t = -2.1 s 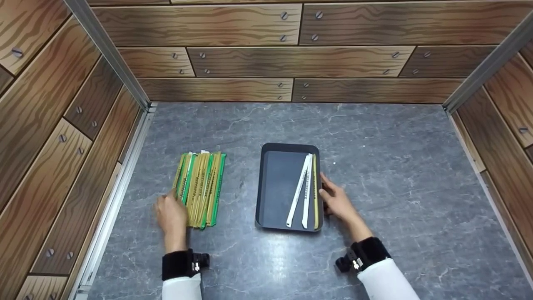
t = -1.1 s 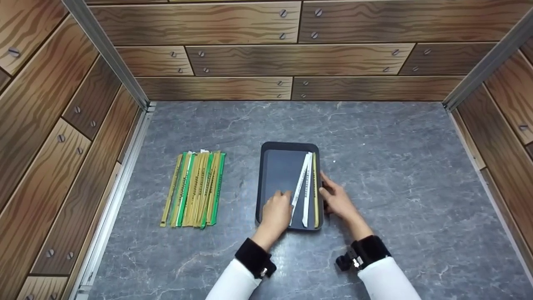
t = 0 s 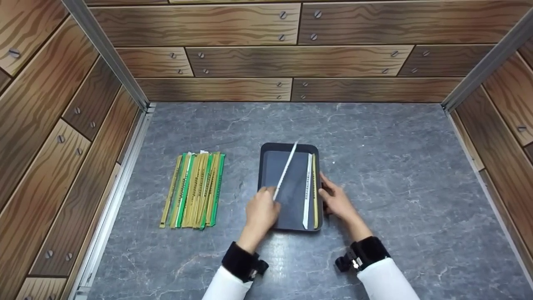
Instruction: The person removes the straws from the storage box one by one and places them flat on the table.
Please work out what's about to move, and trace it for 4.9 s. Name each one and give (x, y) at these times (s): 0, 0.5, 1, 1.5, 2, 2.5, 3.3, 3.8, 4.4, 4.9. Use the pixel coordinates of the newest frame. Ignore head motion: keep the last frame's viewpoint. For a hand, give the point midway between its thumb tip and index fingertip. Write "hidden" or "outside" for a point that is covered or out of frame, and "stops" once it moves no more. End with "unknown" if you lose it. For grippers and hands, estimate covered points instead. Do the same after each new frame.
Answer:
white paper-wrapped straw: (281, 178) (246, 170) (197, 169) (175, 181) (176, 188) stops
white paper-wrapped straw: (307, 191) (307, 191) (307, 191) (307, 191) (307, 191) (307, 191) (308, 191) (299, 187) (297, 188) (292, 186)
left hand: (283, 199) (247, 191) (201, 194) (181, 203) (184, 201) (251, 184) (314, 211) (298, 206) (296, 205) (289, 205)

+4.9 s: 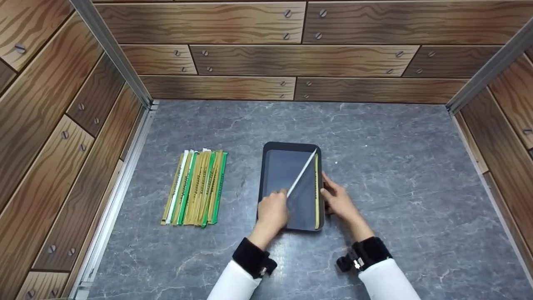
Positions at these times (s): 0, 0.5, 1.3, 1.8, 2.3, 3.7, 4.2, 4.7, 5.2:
white paper-wrapped straw: (294, 185) (242, 167) (193, 182) (193, 187) stops
yellow paper-wrapped straw: (316, 191) (316, 191) (316, 191) (316, 191) (316, 191) (285, 184) (273, 176) (234, 164) (209, 168)
left hand: (291, 204) (243, 189) (198, 207) (216, 197) (310, 213) (289, 198) (277, 195) (240, 185) (211, 191)

